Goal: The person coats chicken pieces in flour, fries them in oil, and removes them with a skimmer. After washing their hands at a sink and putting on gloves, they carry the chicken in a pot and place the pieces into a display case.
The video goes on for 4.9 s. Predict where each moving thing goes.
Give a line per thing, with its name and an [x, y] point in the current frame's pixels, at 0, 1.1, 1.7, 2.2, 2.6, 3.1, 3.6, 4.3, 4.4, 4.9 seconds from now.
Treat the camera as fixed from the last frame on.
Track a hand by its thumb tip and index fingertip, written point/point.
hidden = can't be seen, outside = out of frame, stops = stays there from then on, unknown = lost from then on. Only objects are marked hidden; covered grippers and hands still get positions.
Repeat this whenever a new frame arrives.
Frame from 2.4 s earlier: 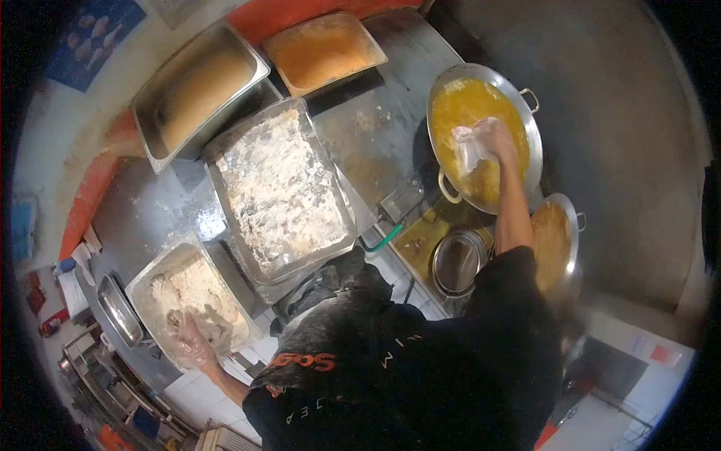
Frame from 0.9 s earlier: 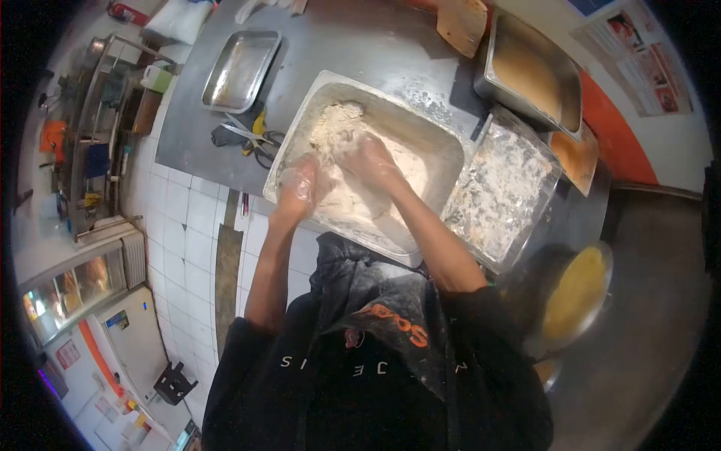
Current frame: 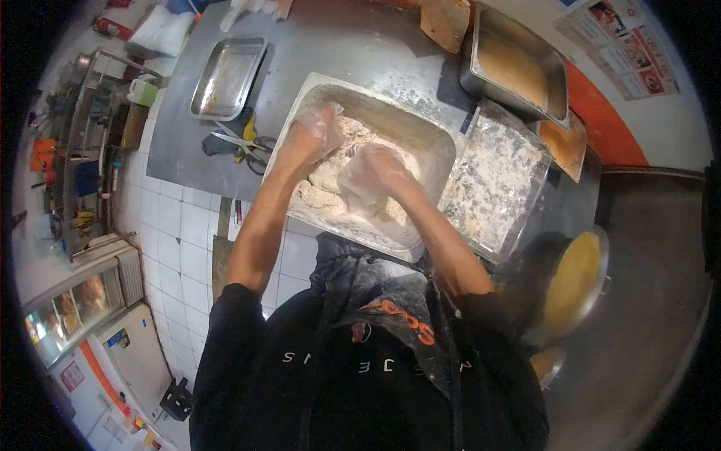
flour-coated chicken piece: hidden [416, 156] [592, 286] [587, 294] hidden hidden hidden hidden hidden hidden
flour-coated chicken piece: hidden hidden hidden hidden hidden hidden [358, 144] [571, 243] [582, 270] [564, 310]
left hand: [339, 120]/[335, 126] [370, 134]/[361, 126] [373, 151]/[356, 129] [363, 155]/[343, 135] [371, 149]/[353, 133] [326, 150]/[312, 134] [338, 142]/[329, 134] [332, 210]/[320, 188] [334, 209]/[324, 190] [341, 203]/[331, 188]
right hand: [348, 169]/[362, 165] [404, 176]/[407, 155] [597, 295]/[600, 294] [590, 293]/[591, 299] [622, 292]/[623, 285] [419, 195]/[419, 199] [362, 161]/[369, 152] [566, 256]/[572, 241] [582, 280]/[587, 273] [574, 309]/[577, 311]

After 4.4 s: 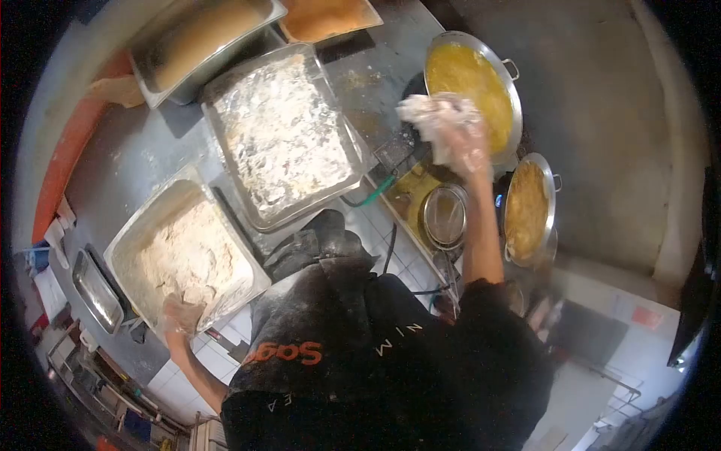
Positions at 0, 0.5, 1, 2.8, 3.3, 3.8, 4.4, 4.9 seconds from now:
flour-coated chicken piece: [426, 110] [487, 134] hidden hidden hidden hidden hidden hidden
flour-coated chicken piece: hidden hidden hidden hidden hidden [170, 230] [169, 225] [456, 59]
left hand: [201, 306]/[186, 301] [199, 297]/[186, 296] [195, 310]/[176, 296] [161, 292]/[168, 286] [185, 287]/[178, 292] [174, 289]/[168, 289] [196, 275]/[184, 266] [202, 261]/[201, 262]
right hand: [437, 121]/[440, 104] [496, 123]/[502, 122] [215, 237]/[196, 221] [192, 264]/[188, 250] [198, 279]/[205, 266] [184, 245]/[175, 236] [180, 243]/[173, 234] [451, 63]/[457, 51]

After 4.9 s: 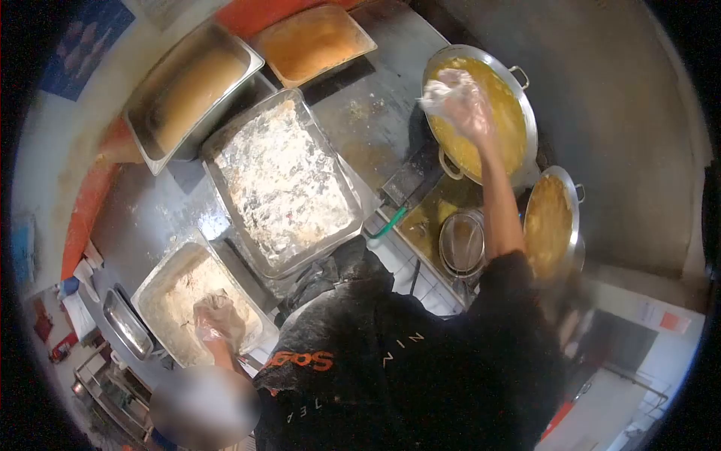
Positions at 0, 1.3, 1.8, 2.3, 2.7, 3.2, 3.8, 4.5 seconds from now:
flour-coated chicken piece: hidden hidden [339, 153] [475, 82] hidden hidden hidden hidden
flour-coated chicken piece: hidden hidden hidden hidden hidden [182, 336] [238, 244] [500, 102]
left hand: [219, 305]/[219, 305] [189, 343]/[184, 337] [194, 325]/[186, 324] [199, 337]/[194, 335] [201, 334]/[191, 333] [185, 348]/[168, 338] [185, 316]/[176, 313] [186, 312]/[184, 311]
right hand: [436, 98]/[444, 80] [215, 334]/[218, 329] [320, 193]/[310, 180] [479, 74]/[484, 77] [479, 60]/[482, 53] [201, 329]/[202, 317] [268, 251]/[261, 228] [501, 94]/[510, 97]

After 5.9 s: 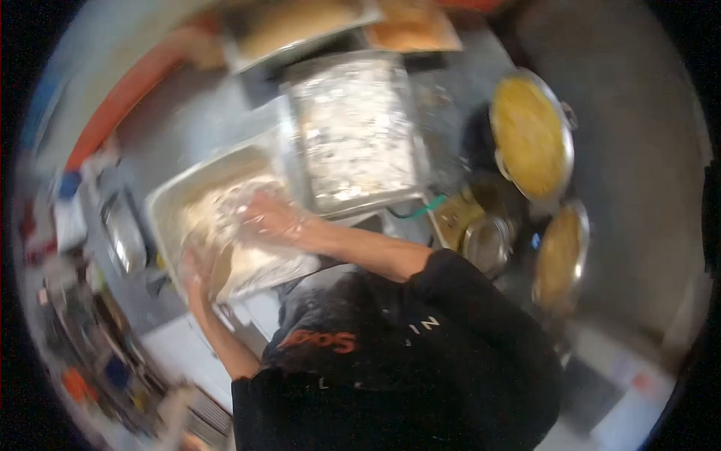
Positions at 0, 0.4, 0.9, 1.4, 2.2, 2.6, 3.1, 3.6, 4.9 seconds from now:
flour-coated chicken piece: [232, 210] [521, 124] [557, 166] hidden hidden hidden hidden hidden hidden
flour-coated chicken piece: hidden hidden hidden hidden [309, 176] [541, 162] hidden hidden hidden
left hand: [213, 247]/[198, 236] [223, 248]/[215, 237] [222, 264]/[216, 253] [221, 249]/[213, 242] [183, 268]/[172, 259] [224, 239]/[206, 231] [221, 251]/[206, 244] [206, 221]/[200, 208] [222, 251]/[208, 237]
right hand: [246, 229]/[237, 210] [526, 139]/[533, 138] [554, 161]/[561, 167] [513, 115]/[505, 110] [304, 210]/[301, 191] [538, 161]/[544, 160] [550, 141]/[549, 134] [245, 225]/[244, 217] [229, 237]/[222, 227]

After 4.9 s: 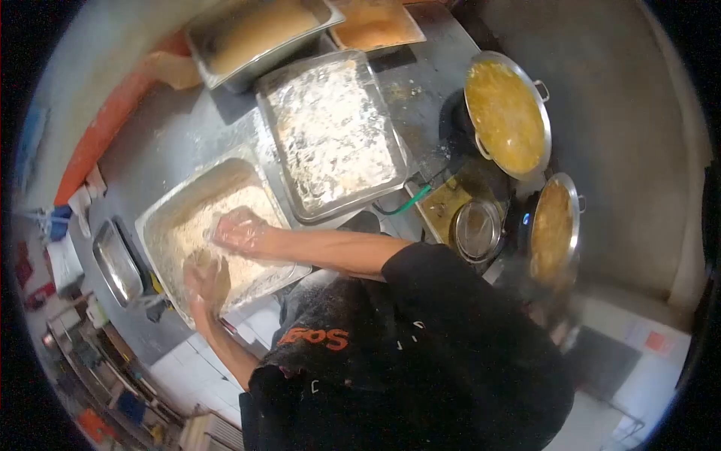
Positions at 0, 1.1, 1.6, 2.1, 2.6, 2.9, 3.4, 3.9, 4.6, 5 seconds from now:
flour-coated chicken piece: [217, 233] [494, 89] hidden hidden hidden hidden hidden hidden hidden hidden
left hand: [215, 264]/[200, 252] [230, 258]/[213, 250] [226, 277]/[205, 272] [225, 286]/[206, 278] [218, 286]/[201, 278] [217, 288]/[203, 285] [217, 286]/[202, 282] [217, 291]/[200, 290] [219, 287]/[206, 281] [220, 289]/[208, 283]
right hand: [220, 248]/[212, 239] [504, 84]/[505, 76] [368, 125]/[357, 106] [425, 183]/[420, 183] [422, 176]/[414, 169] [414, 176]/[406, 170] [408, 179]/[399, 175] [399, 187]/[391, 186] [405, 182]/[397, 181] [408, 183]/[405, 185]

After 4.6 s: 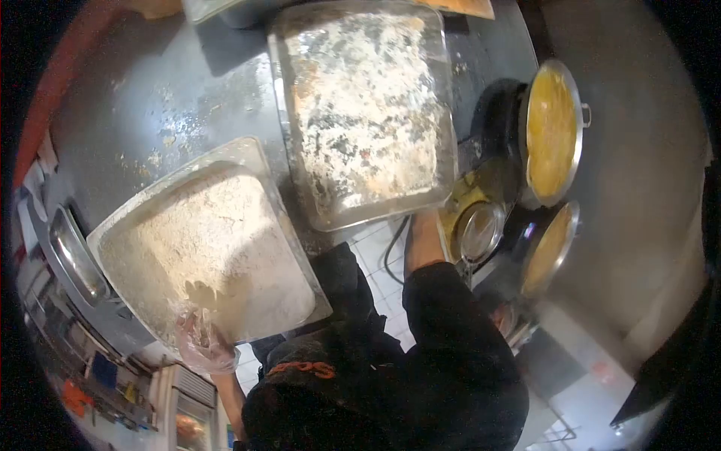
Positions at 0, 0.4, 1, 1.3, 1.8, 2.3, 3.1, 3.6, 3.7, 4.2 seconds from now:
left hand: [209, 322]/[189, 312] [210, 323]/[193, 312] [214, 326]/[195, 316] [213, 331]/[194, 324] [195, 346]/[171, 347] [152, 376]/[139, 366] [146, 384]/[137, 350] [132, 346]/[134, 312] [139, 366]/[132, 339] [193, 447]/[179, 440]
right hand: [428, 173]/[418, 170] [427, 171]/[423, 172] [431, 170]/[427, 173] [430, 168]/[424, 170] [425, 213]/[423, 205] [310, 337]/[302, 309] [218, 399]/[181, 368] [210, 407]/[178, 387] [199, 404]/[176, 387] [147, 415]/[141, 406]

